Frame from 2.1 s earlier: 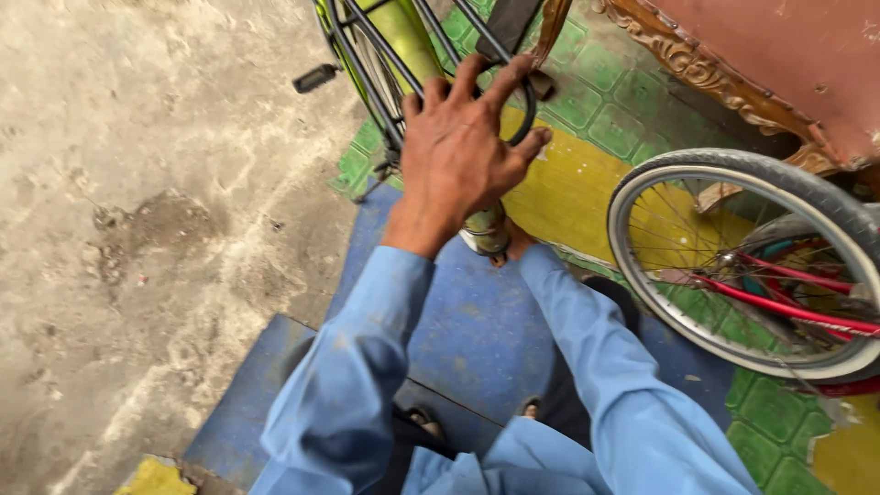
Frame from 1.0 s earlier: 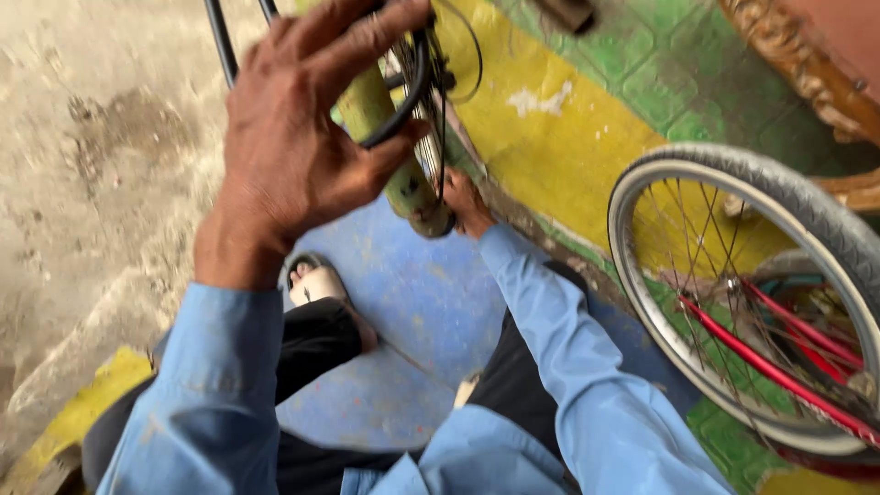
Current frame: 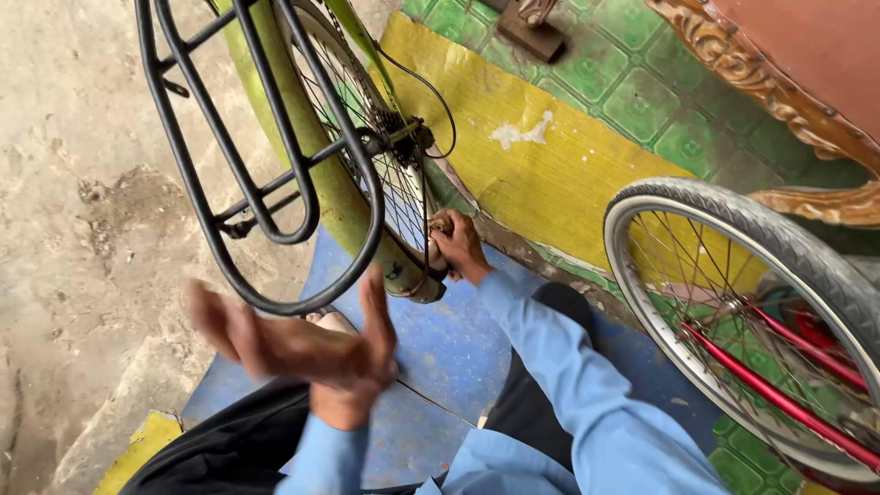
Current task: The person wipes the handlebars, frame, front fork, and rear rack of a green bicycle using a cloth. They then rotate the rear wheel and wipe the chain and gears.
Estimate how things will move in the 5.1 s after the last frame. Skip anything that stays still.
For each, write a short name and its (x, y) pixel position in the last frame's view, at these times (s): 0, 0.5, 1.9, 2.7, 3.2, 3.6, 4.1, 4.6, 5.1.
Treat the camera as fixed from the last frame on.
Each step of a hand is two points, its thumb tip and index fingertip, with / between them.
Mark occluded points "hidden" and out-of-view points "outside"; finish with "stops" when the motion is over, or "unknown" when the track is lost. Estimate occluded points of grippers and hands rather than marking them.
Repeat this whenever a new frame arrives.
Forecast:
green bicycle with black rack: (309, 138) (301, 127) (297, 127) (291, 129) (298, 132) (295, 131) (262, 111) (272, 117) (282, 116)
brown cloth rag: (440, 228) (435, 232) (424, 239) (426, 196) (448, 262) (433, 212) (440, 212) (413, 236) (455, 218)
left hand: (374, 271)/(259, 289) (408, 221)/(339, 210) (389, 225)/(333, 207) (383, 242)/(381, 230) (394, 242)/(391, 230) (333, 232)/(384, 216) (405, 221)/(390, 182) (369, 206)/(362, 180) (380, 200)/(369, 170)
right hand: (433, 226)/(438, 213) (426, 220)/(421, 214) (420, 231)/(416, 228) (414, 188)/(415, 186) (437, 253)/(432, 242) (424, 203)/(422, 195) (408, 202)/(406, 180) (407, 234)/(407, 231) (455, 201)/(445, 201)

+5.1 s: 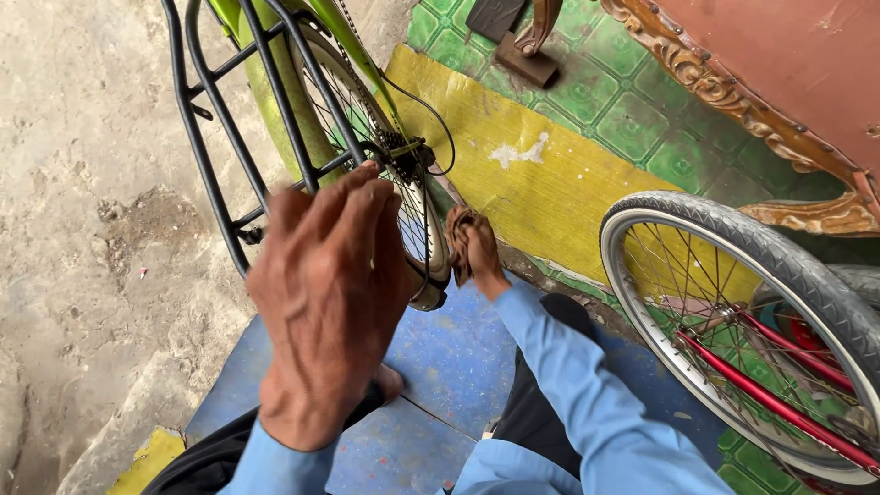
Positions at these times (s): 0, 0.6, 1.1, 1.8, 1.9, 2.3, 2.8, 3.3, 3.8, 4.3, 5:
green bicycle with black rack: (309, 135) (304, 118) (296, 113) (282, 122) (288, 128) (296, 122) (296, 115) (294, 116) (291, 120) (288, 130) (299, 125)
brown cloth rag: (459, 234) (444, 266) (445, 241) (427, 247) (424, 253) (444, 253) (431, 209) (444, 254) (433, 225) (430, 232) (428, 247)
left hand: (393, 208)/(384, 182) (413, 188)/(383, 138) (417, 193)/(387, 144) (359, 225)/(366, 147) (387, 231)/(374, 146) (375, 210)/(377, 145) (384, 207)/(382, 141) (391, 224)/(388, 146) (397, 207)/(386, 146) (358, 208)/(371, 148) (377, 213)/(380, 151)
right hand: (460, 217)/(450, 217) (438, 253)/(432, 262) (426, 224)/(431, 227) (422, 235)/(421, 239) (420, 246)/(420, 252) (441, 255)/(443, 252) (418, 195)/(424, 196) (436, 242)/(434, 235) (421, 217)/(417, 210) (412, 221)/(413, 215) (441, 245)/(437, 240)

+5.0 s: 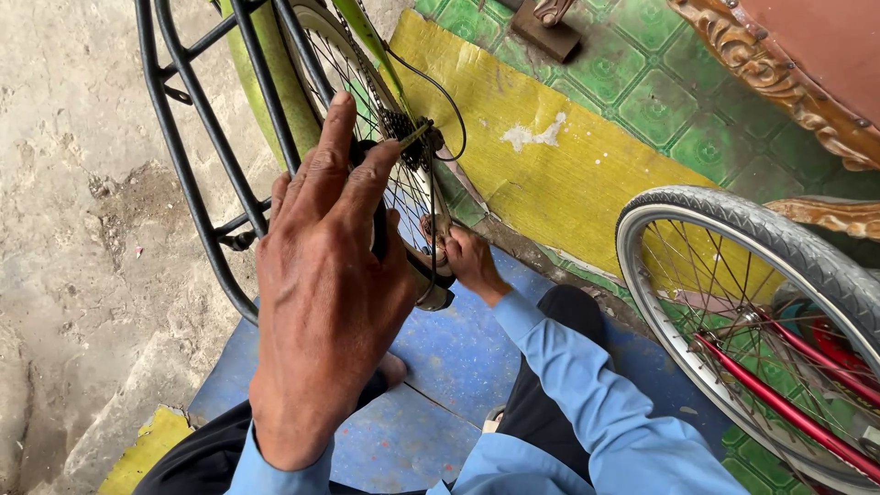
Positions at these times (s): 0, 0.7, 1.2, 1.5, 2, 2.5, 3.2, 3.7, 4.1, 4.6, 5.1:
green bicycle with black rack: (291, 117) (278, 98) (277, 97) (277, 111) (267, 132) (273, 121) (214, 105) (145, 116) (164, 109) (158, 119) (153, 108)
brown cloth rag: (435, 234) (433, 186) (446, 224) (444, 215) (446, 241) (450, 242) (510, 214) (494, 209) (532, 190) (485, 166) (489, 198)
left hand: (382, 219)/(386, 148) (390, 212)/(388, 134) (402, 223)/(394, 137) (419, 218)/(392, 137) (404, 239)/(381, 150) (388, 229)/(384, 148) (278, 227)/(279, 162) (234, 240)/(229, 170) (236, 250)/(230, 172) (195, 257)/(184, 183) (223, 251)/(215, 170)
right hand: (448, 232)/(444, 227) (423, 157)/(418, 160) (438, 220)/(429, 209) (425, 210)/(423, 200) (431, 236)/(434, 232) (451, 238)/(449, 233) (502, 221)/(516, 200) (488, 222)/(495, 196) (488, 195)/(490, 190) (479, 163)/(486, 163) (489, 172)/(492, 162)

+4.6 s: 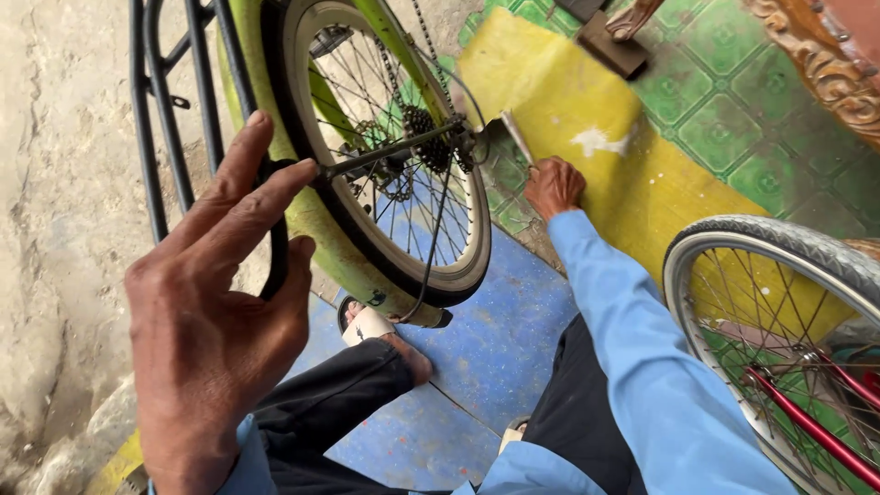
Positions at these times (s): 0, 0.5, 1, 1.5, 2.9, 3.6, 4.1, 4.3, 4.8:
green bicycle with black rack: (289, 107) (289, 97) (313, 101) (390, 104) (411, 113) (418, 108) (411, 103) (412, 97) (399, 103)
brown cloth rag: (536, 176) (538, 208) (480, 202) (491, 235) (486, 235) (493, 257) (491, 219) (496, 188) (491, 231)
left hand: (300, 246)/(305, 173) (328, 243)/(338, 163) (373, 236)/(386, 162) (481, 245)/(492, 154) (486, 221)/(504, 146) (490, 217)/(507, 147) (498, 217)/(510, 139) (496, 236)/(510, 148) (499, 233)/(511, 142)
right hand: (530, 172)/(537, 173) (542, 183)/(545, 173) (474, 204)/(471, 201) (492, 227)/(490, 227) (484, 227)/(488, 231) (493, 259)/(491, 247) (484, 204)/(482, 204) (484, 178)/(481, 183) (487, 227)/(490, 228)

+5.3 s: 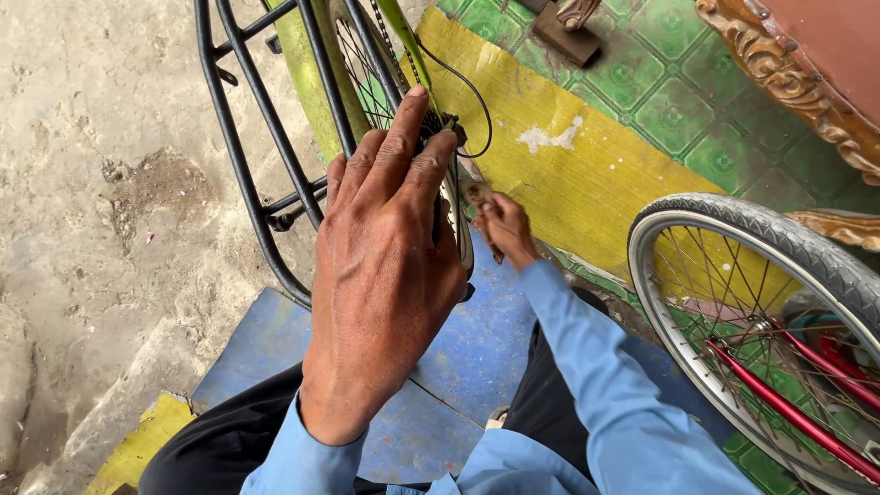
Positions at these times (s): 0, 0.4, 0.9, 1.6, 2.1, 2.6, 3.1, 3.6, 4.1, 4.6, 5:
brown cloth rag: (480, 203) (450, 209) (468, 245) (462, 170) (460, 226) (471, 209) (437, 182) (457, 209) (472, 230) (447, 212) (447, 206)
left hand: (447, 217)/(442, 132) (437, 224)/(438, 137) (441, 220)/(443, 131) (437, 215)/(439, 133) (436, 206)/(440, 125) (444, 195)/(439, 121) (436, 200)/(434, 124) stops
right hand: (475, 207)/(467, 205) (439, 199)/(442, 194) (458, 241)/(469, 244) (438, 162)/(444, 168) (457, 215)/(447, 213) (467, 204)/(460, 190) (433, 175)/(433, 163) (443, 194)/(446, 195) (458, 213)/(455, 205) (430, 206)/(434, 203) (426, 202)/(431, 203)

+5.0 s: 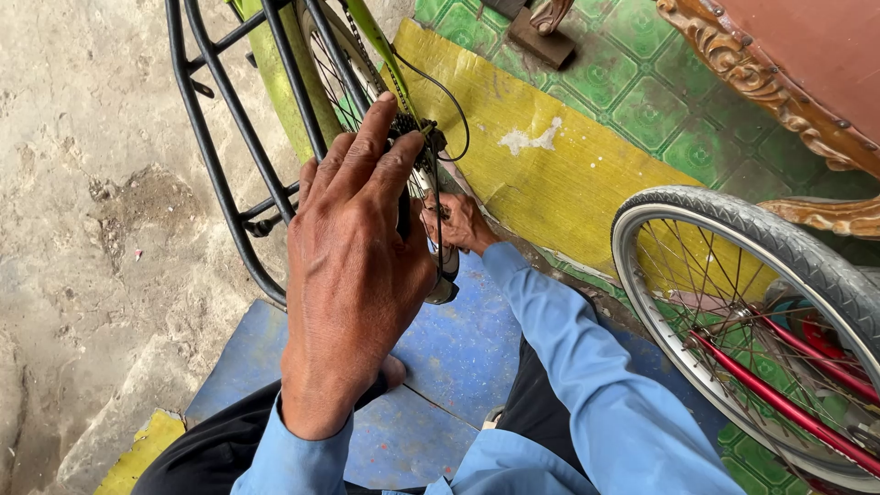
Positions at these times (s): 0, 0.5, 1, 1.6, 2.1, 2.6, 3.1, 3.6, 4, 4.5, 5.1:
green bicycle with black rack: (308, 110) (308, 109) (306, 104) (301, 102) (285, 87) (283, 90) (275, 98) (245, 85) (175, 12) (185, 7) outside
brown cloth rag: (435, 213) (423, 196) (440, 238) (450, 242) (427, 146) (441, 164) (460, 242) (480, 141) (442, 97) (437, 86) outside
left hand: (413, 210)/(411, 134) (415, 197)/(410, 137) (410, 204)/(410, 135) (405, 198)/(408, 130) (408, 167)/(402, 128) (417, 163)/(403, 126) (421, 158)/(407, 120) (403, 141)/(400, 106) (404, 142)/(399, 97) (406, 137)/(395, 96) (368, 111)/(328, 51)
right hand: (414, 210)/(419, 211) (422, 176)/(410, 184) (426, 226)/(423, 226) (441, 233)/(432, 231) (408, 144)/(412, 116) (424, 144)/(434, 145) (447, 222)/(447, 221) (484, 145)/(470, 129) (398, 131)/(423, 88) (388, 138)/(426, 68) outside

